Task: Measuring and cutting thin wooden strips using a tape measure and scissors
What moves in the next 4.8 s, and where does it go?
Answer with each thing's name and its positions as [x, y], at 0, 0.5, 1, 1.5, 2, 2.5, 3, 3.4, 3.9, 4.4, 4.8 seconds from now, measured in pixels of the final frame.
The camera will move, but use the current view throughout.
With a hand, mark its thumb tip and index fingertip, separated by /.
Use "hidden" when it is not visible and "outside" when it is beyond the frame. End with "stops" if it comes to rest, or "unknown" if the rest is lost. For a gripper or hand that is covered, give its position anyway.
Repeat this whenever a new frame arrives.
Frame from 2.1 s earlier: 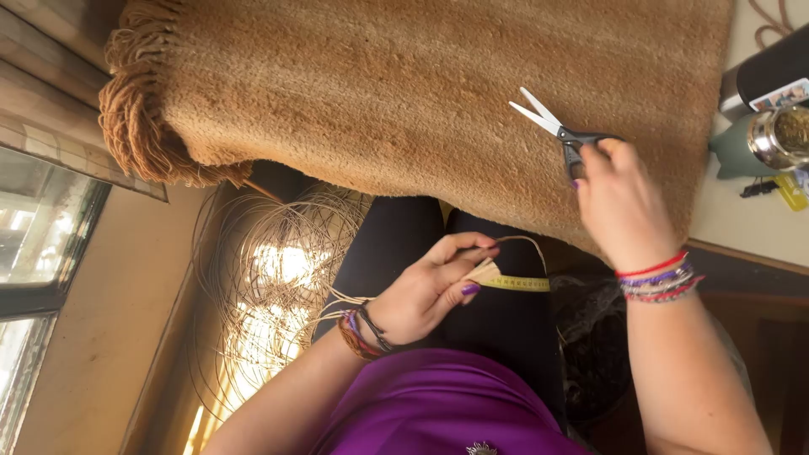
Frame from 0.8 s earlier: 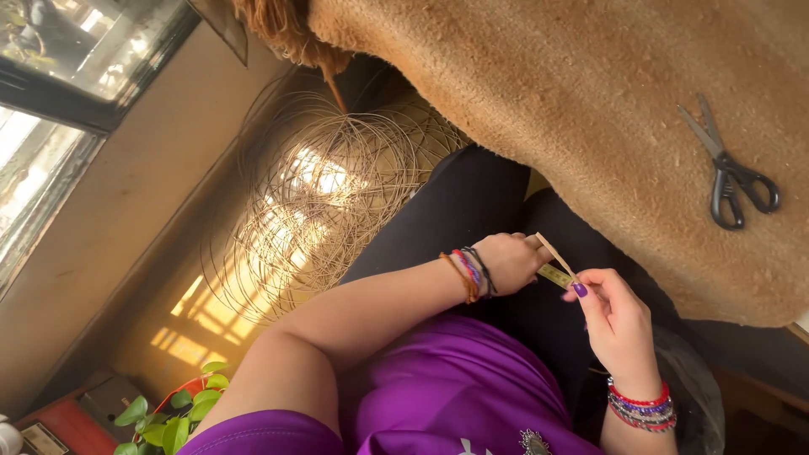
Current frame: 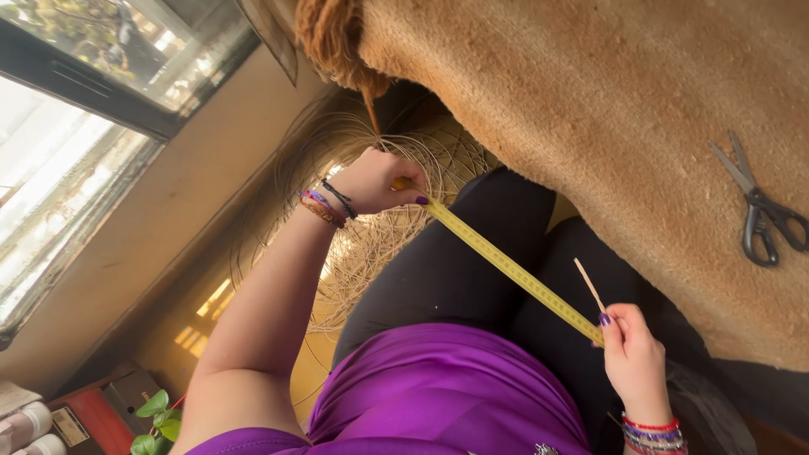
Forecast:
yellow tape measure: [512, 269] [467, 223] [457, 209] [484, 244] [512, 308] [563, 336] [541, 332] [501, 293] [619, 398] [622, 410] [627, 418]
long thin wooden strip: [590, 286] [463, 217] [454, 204] [493, 242] [517, 317] [581, 332] [569, 346] [501, 296] [648, 400] [652, 411] [655, 420]
left hand: [427, 202]/[417, 195] [436, 207]/[433, 190] [446, 193]/[442, 187] [392, 150]/[383, 150] [507, 253]/[523, 213] [510, 280]/[505, 282] [487, 276]/[505, 261] [622, 379]/[606, 379] [578, 344]/[557, 352] [568, 336]/[561, 341] [567, 339]/[561, 341]
right hand: [607, 321]/[605, 319] [494, 245]/[492, 252] [470, 225]/[472, 232] [610, 345]/[598, 338] [594, 361]/[584, 357] [658, 396]/[645, 388] [671, 426]/[663, 424] [665, 413]/[655, 405] outside outside outside

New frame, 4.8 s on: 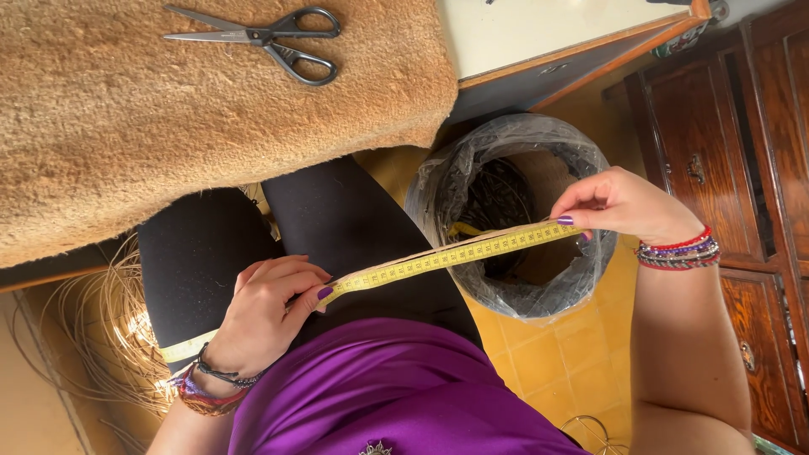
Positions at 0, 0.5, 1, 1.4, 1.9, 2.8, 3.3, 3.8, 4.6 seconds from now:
yellow tape measure: [436, 259] [440, 260] [254, 315] [251, 323] stops
long thin wooden strip: [436, 250] [440, 250] [423, 251] [331, 244] [221, 251] [230, 265] [187, 254] [176, 284] [169, 252]
left hand: [321, 291]/[328, 290] [322, 289]/[327, 291] [388, 278]/[380, 256] [333, 257]/[338, 272] [210, 269]/[231, 244] [235, 275]/[235, 251] [77, 243]/[82, 246] outside [73, 335]/[56, 308]
right hand: [565, 222]/[553, 224] [573, 223]/[560, 227] [500, 231]/[486, 235] [341, 245]/[336, 245] [241, 300]/[213, 251] [238, 284]/[236, 307] [272, 258]/[254, 262] [427, 215]/[415, 226] [386, 193]/[377, 201]

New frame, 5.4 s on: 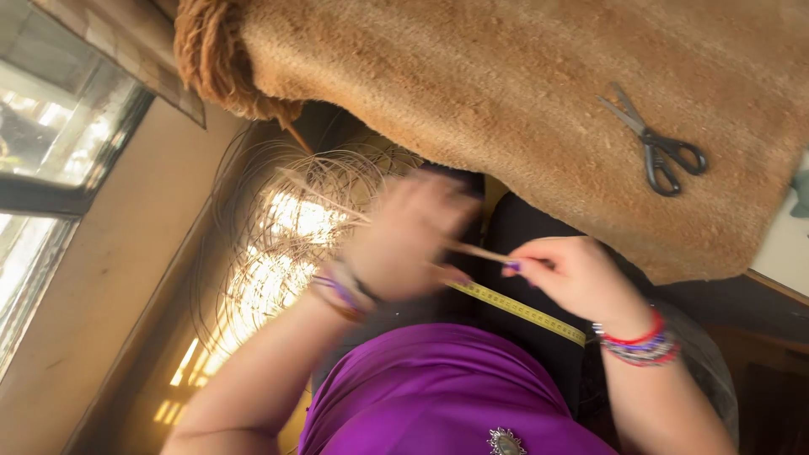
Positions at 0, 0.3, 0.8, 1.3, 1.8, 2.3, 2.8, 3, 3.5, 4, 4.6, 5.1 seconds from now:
yellow tape measure: [506, 303] [506, 303] [506, 303] [462, 283] [464, 280] [524, 296] [532, 292] [542, 307] [534, 297] [531, 289] [531, 270] [556, 286]
long thin wooden strip: [474, 250] [484, 251] [444, 232] [436, 230] [447, 236] [502, 230] [521, 239] [479, 230] [476, 228] [470, 238] [523, 255] [461, 234]
left hand: [473, 290]/[475, 201] [468, 254]/[465, 250] [412, 234]/[412, 232] [401, 250]/[403, 234] [433, 279]/[429, 264] [441, 273]/[447, 280] [443, 253]/[441, 247] [518, 306]/[517, 296] [518, 285]/[521, 281] [536, 280]/[529, 283] [449, 202]/[446, 208] [553, 281]/[560, 261]
right hand: [520, 271]/[508, 266] [512, 247]/[502, 259] [479, 237]/[468, 237] [469, 233]/[462, 233] [478, 249]/[468, 249] [609, 304]/[596, 304] [609, 301]/[603, 298] [562, 286]/[552, 282] [558, 281]/[550, 276] [546, 276]/[536, 261] [614, 332]/[605, 332] [577, 304]/[573, 298]

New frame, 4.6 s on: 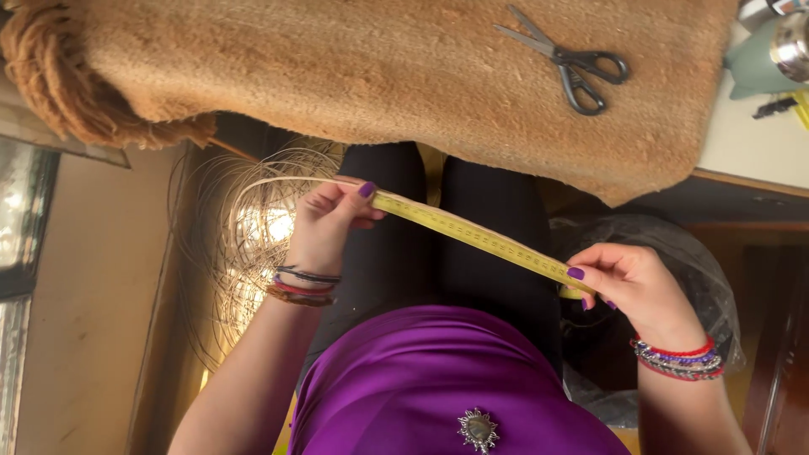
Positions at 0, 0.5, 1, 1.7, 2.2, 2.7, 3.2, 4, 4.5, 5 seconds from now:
black-handled scissors: [561, 58] [561, 58] [561, 58] [561, 58] [561, 58] [561, 58] [561, 58] [553, 121] [496, 278] [466, 247]
yellow tape measure: [470, 235] [499, 245] [498, 237] [512, 239] [518, 255] [495, 264] [489, 247] [491, 233] stops
long thin wooden strip: [461, 221] [392, 217] [485, 229] [500, 234] [413, 222] [389, 252] [391, 257] [467, 162] [452, 183] [464, 230]
left hand: [368, 188]/[370, 194] [494, 241]/[495, 219] [438, 220]/[438, 220] [431, 213]/[425, 219] [499, 257]/[493, 243] [483, 252]/[477, 256] [479, 245]/[474, 245] [440, 176]/[442, 178] [418, 210]/[427, 217] [443, 242]/[447, 252]
right hand: [571, 274]/[564, 275] [528, 256]/[523, 250] [556, 246]/[548, 244] [580, 260]/[575, 255] [528, 260]/[520, 253] [505, 263]/[495, 257] [499, 247]/[489, 238] [554, 167]/[568, 133] [493, 327]/[481, 294] [457, 298]/[451, 257]

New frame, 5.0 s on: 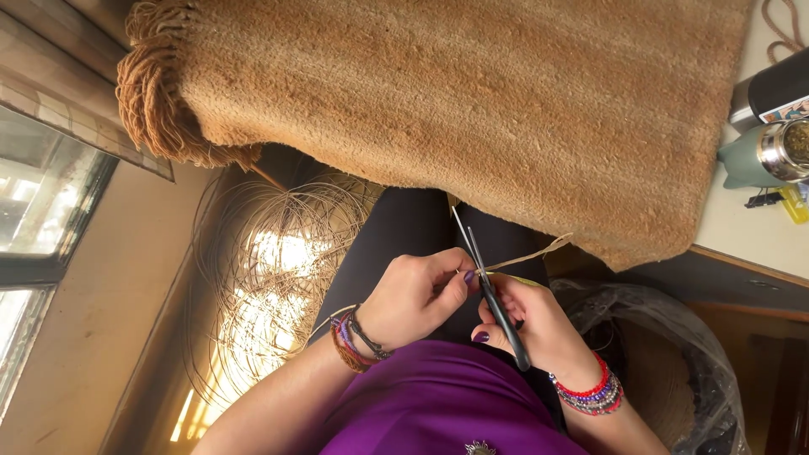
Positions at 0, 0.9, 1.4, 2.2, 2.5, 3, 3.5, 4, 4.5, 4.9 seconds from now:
black-handled scissors: [487, 286] [533, 178] [529, 166] stops
long thin wooden strip: [487, 269] [505, 249] [518, 237] [487, 244] [456, 234] [524, 285] [515, 295] [508, 264] [515, 259] [535, 295]
left hand: [468, 278]/[469, 288] [475, 269]/[469, 291] [481, 233]/[492, 237] [478, 215]/[481, 217] [332, 170]/[341, 163] [486, 294]/[490, 294] [523, 345]/[530, 258] [399, 251]/[405, 229] [393, 247]/[397, 247] [546, 311]/[530, 290]
right hand: [471, 334]/[469, 295] [555, 211]/[551, 179] [530, 255]/[509, 260] [516, 276]/[500, 283] [587, 306]/[569, 313] [569, 295]/[553, 293] [566, 307]/[551, 304] [643, 310]/[627, 307] [645, 302]/[629, 299] [546, 301]/[544, 297]

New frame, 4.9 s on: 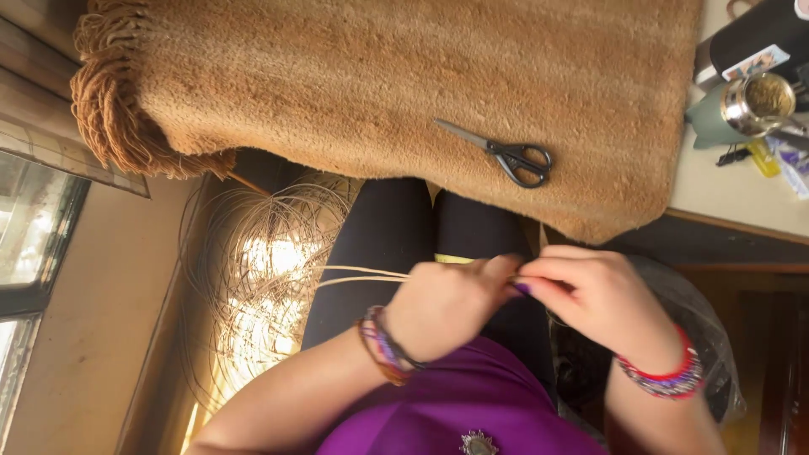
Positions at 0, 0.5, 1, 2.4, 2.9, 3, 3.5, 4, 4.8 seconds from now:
black-handled scissors: [496, 148] [496, 148] [496, 148] [496, 148] [496, 148] [496, 148] [496, 148] [496, 148] [509, 254]
long thin wooden strip: [512, 278] [482, 278] [481, 256] [465, 256] [495, 281] [493, 277] [462, 268] [479, 279] [435, 219]
left hand: [522, 292]/[506, 274] [475, 321]/[477, 226] [411, 290]/[413, 222] [357, 247]/[366, 243] [500, 291]/[482, 284] [464, 287]/[463, 283] [384, 261]/[376, 262] [482, 289]/[478, 262] [411, 239]/[418, 267]
right hand: [524, 283]/[522, 279] [520, 287]/[519, 287] [570, 277]/[560, 274] [574, 281]/[562, 280] [505, 285]/[505, 285] [526, 284]/[515, 281] [554, 285]/[559, 295] [490, 272]/[502, 285] [516, 293]/[500, 260]

